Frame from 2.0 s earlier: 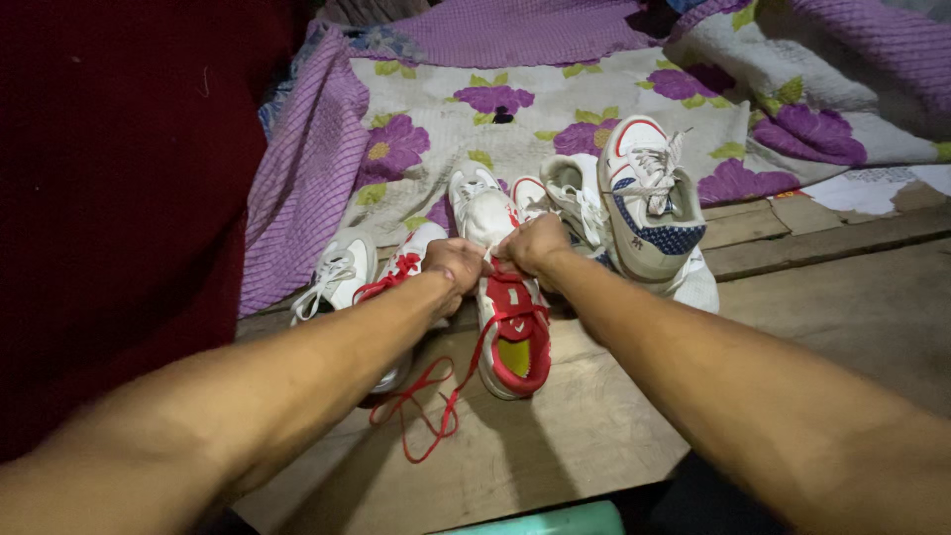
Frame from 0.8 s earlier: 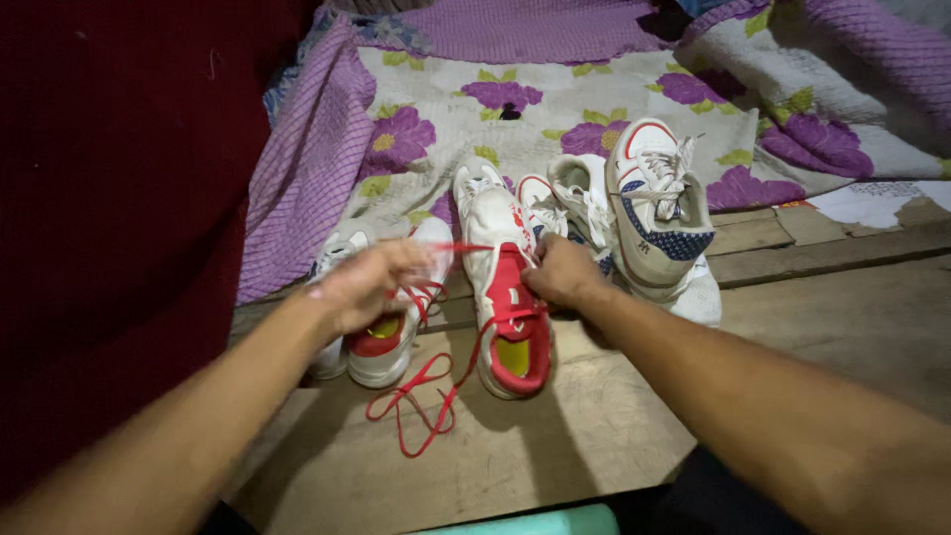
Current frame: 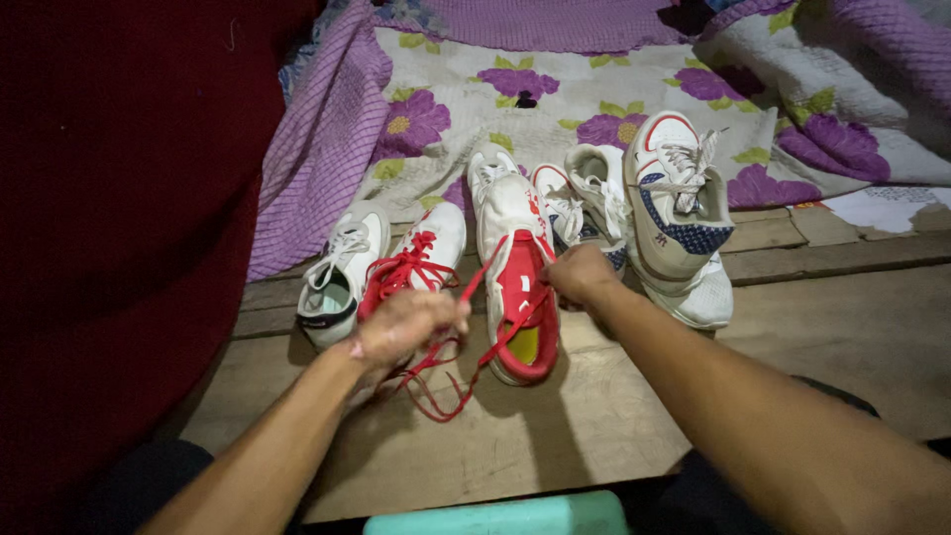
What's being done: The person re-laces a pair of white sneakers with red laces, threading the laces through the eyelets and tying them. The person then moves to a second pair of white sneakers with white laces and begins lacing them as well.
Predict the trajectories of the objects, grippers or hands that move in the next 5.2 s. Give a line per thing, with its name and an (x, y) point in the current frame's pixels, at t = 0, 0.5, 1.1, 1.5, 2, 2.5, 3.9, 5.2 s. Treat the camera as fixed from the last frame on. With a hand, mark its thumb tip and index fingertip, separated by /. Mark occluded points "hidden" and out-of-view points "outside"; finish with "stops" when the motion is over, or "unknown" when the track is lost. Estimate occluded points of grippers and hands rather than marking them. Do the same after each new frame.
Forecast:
white sneaker with red tongue and collar: (517, 279) (504, 276) (515, 280) (511, 282) (505, 282) (508, 283) (508, 289) (536, 284)
red shoelace: (473, 334) (512, 309) (498, 315) (505, 315) (500, 312) (509, 322) (520, 313) (516, 322)
left hand: (463, 307)/(456, 331) (495, 250)/(501, 271) (504, 282)/(512, 297) (512, 247)/(524, 272) (508, 254)/(512, 264) (509, 339)/(523, 356) (497, 291)/(493, 307) (518, 318)/(517, 354)
right hand: (541, 274)/(548, 282) (549, 234)/(551, 234) (521, 253)/(519, 256) (515, 260)/(516, 266) (516, 291)/(511, 298) (525, 272)/(522, 282) (591, 330)/(579, 339) (526, 244)/(521, 255)

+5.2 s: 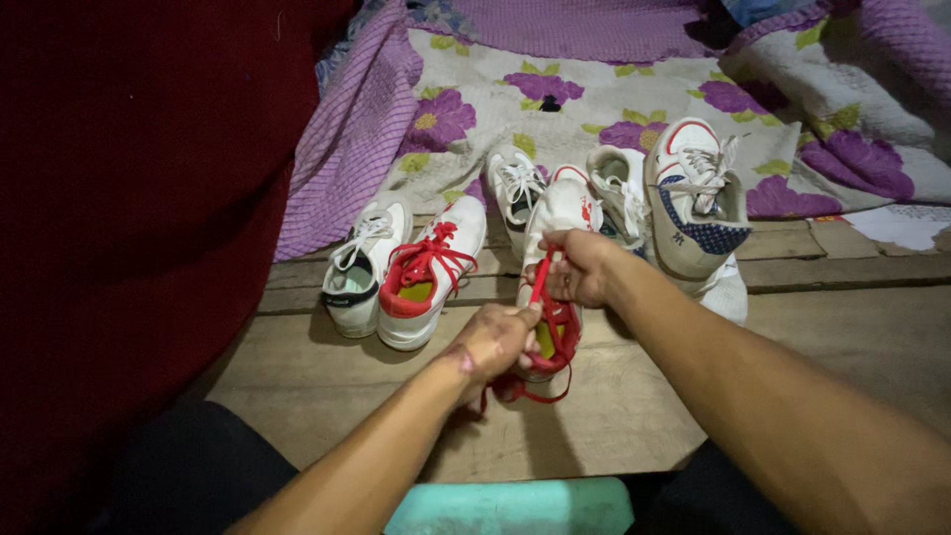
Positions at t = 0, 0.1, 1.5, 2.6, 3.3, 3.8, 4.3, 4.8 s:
red shoelace: (535, 312) (528, 307) (582, 203) (569, 276) (577, 270) (602, 298) (578, 313) (576, 320)
left hand: (539, 306)/(536, 342) (523, 298)/(522, 332) (566, 35)/(586, 42) (560, 210)/(552, 213) (542, 307)/(553, 319) (543, 308)/(542, 313) (557, 266)/(533, 254) (574, 259)/(531, 236)
right hand: (547, 238)/(542, 248) (553, 236)/(548, 245) (593, 161)/(565, 167) (590, 208)/(576, 182) (724, 120)/(711, 118) (699, 155)/(691, 152) (588, 233)/(574, 234) (579, 251)/(575, 255)

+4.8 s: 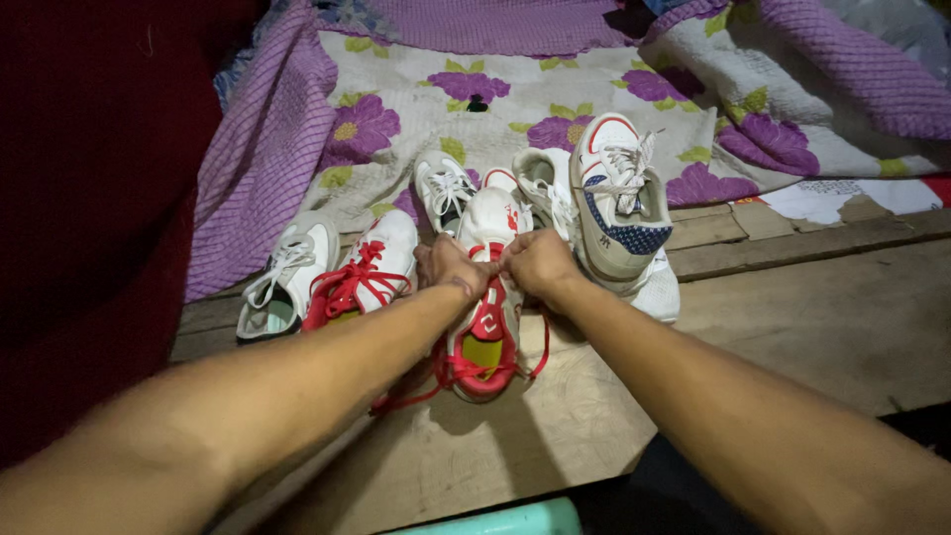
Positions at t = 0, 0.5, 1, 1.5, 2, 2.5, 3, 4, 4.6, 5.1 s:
white sneaker with red tongue and collar: (486, 293) (488, 295) (490, 295) (488, 288) (496, 294) (479, 295) (491, 297) (444, 307) (479, 270) (481, 271)
red shoelace: (508, 330) (496, 335) (487, 340) (459, 326) (453, 329) (432, 339) (421, 329) (452, 327) (429, 326) (459, 313)
left hand: (501, 268)/(456, 248) (485, 256)/(464, 248) (484, 254)/(470, 255) (466, 250)/(463, 249) (452, 256)/(457, 259) (451, 264)/(463, 273) (388, 268)/(413, 284) (456, 287)/(457, 305) (404, 274)/(418, 304) (488, 300)/(476, 297)
right hand: (505, 259)/(501, 264) (491, 259)/(498, 263) (491, 260)/(497, 266) (486, 264)/(493, 244) (490, 257)/(484, 252) (437, 332)/(428, 337) (466, 279)/(470, 268) (487, 308)/(496, 277) (544, 273)/(532, 281) (525, 286)/(524, 293)

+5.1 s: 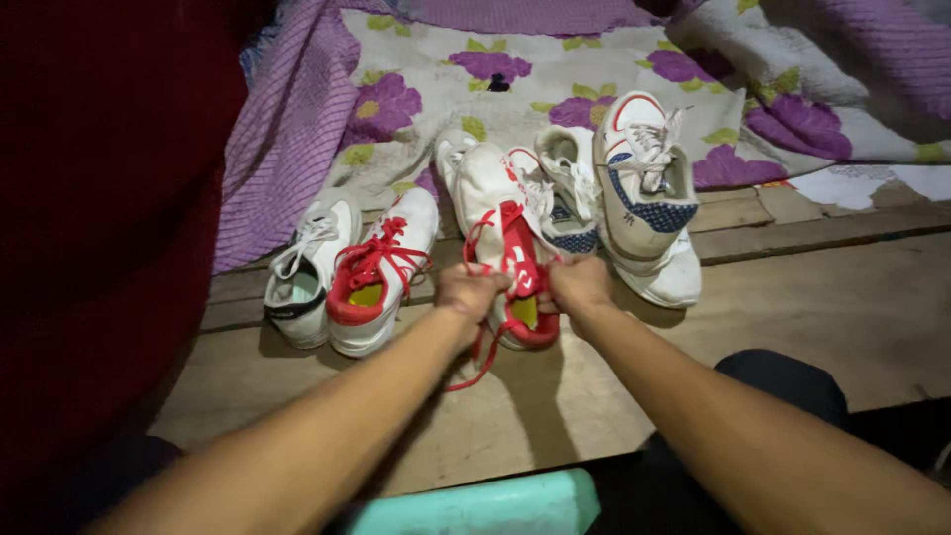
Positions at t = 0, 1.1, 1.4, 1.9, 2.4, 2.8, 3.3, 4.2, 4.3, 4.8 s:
white sneaker with red tongue and collar: (505, 248) (527, 246) (526, 246) (528, 241) (528, 247) (524, 252) (527, 245) (520, 244) stops
red shoelace: (483, 290) (462, 280) (465, 277) (475, 301) (489, 315) (485, 320) (486, 305) (519, 267) (516, 264) (503, 270)
left hand: (512, 276)/(500, 274) (404, 237)/(414, 234) (423, 221)/(414, 239) (447, 284)/(429, 296) (518, 245)/(503, 241) (502, 215)/(502, 229) (485, 198)/(493, 208) (512, 232)/(519, 236) (497, 225)/(509, 226) (462, 219)/(476, 219)
right hand: (550, 264)/(548, 271) (579, 267)/(567, 267) (579, 269)/(569, 266) (575, 268)/(571, 284) (557, 252)/(570, 255) (558, 251)/(567, 251) (568, 245)/(573, 247) (568, 237)/(581, 224) (553, 246)/(552, 240) (535, 273)/(525, 274)

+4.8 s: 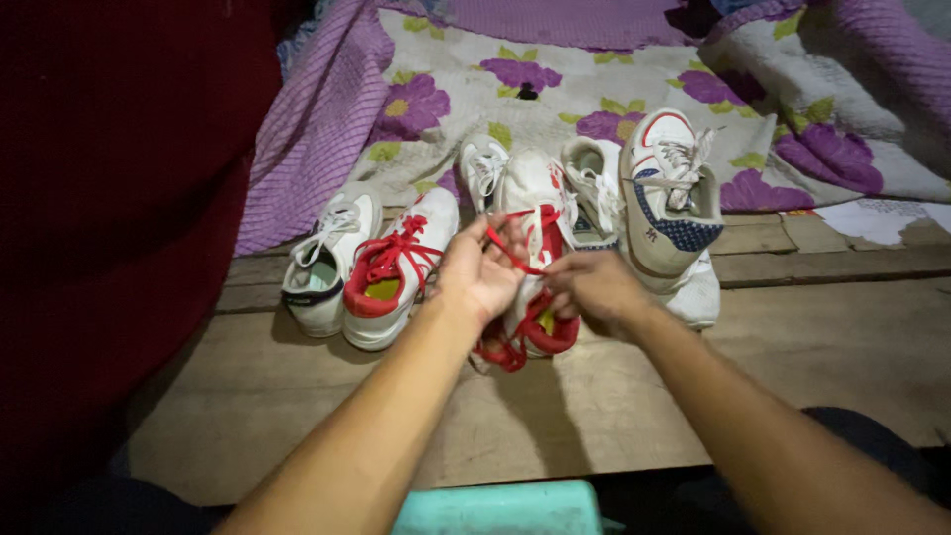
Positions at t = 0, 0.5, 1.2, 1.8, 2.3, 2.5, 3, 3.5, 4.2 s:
red shoelace: (523, 275) (543, 272) (497, 290) (510, 314) (517, 332) (512, 334) (520, 327) stops
left hand: (486, 220)/(501, 221) (511, 213)/(521, 225) (497, 150)/(506, 163) (535, 224)/(543, 219) (558, 249)/(550, 244) (544, 240)/(538, 236) (543, 229)/(531, 225) (533, 200)/(527, 205) (539, 222)/(529, 210)
right hand: (555, 280)/(545, 281) (606, 197)/(595, 184) (523, 358)/(512, 356) (570, 254)/(588, 243) (578, 250)/(592, 235) (565, 247)/(584, 227) (576, 236)/(576, 234) stops

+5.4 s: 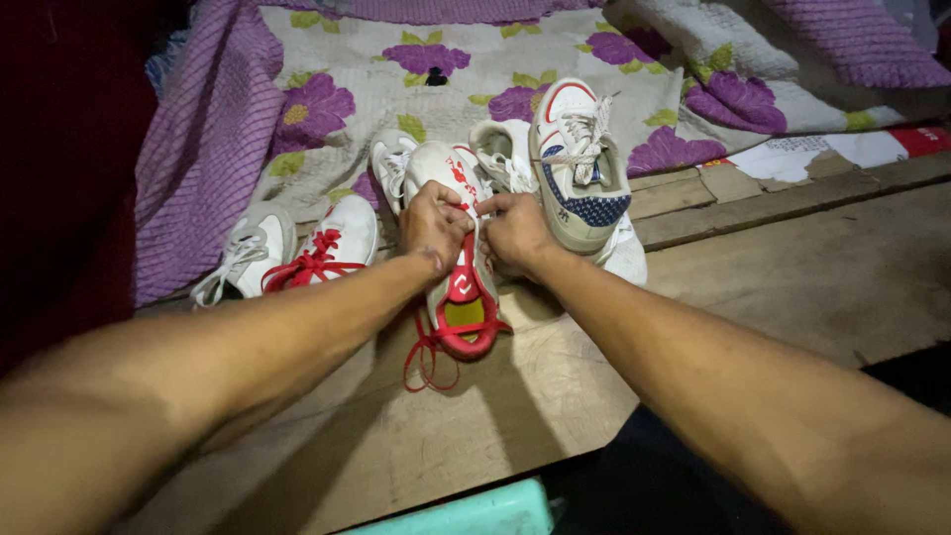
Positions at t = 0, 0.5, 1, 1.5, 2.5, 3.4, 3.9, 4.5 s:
red shoelace: (444, 320) (471, 262) (481, 242) (530, 255) (533, 278) (516, 267) (469, 249) (417, 269)
left hand: (468, 224)/(454, 203) (458, 209)/(456, 197) (513, 220)/(525, 225) (519, 305)/(537, 294) (552, 302)/(553, 325) (413, 225)/(407, 220) (471, 228)/(486, 244) (435, 194)/(434, 219)
right hand: (485, 226)/(475, 218) (537, 173)/(527, 177) (548, 221)/(542, 231) (565, 193)/(561, 194) (519, 217)/(519, 224) (565, 188)/(560, 188) (584, 164)/(579, 158) (447, 218)/(439, 216)

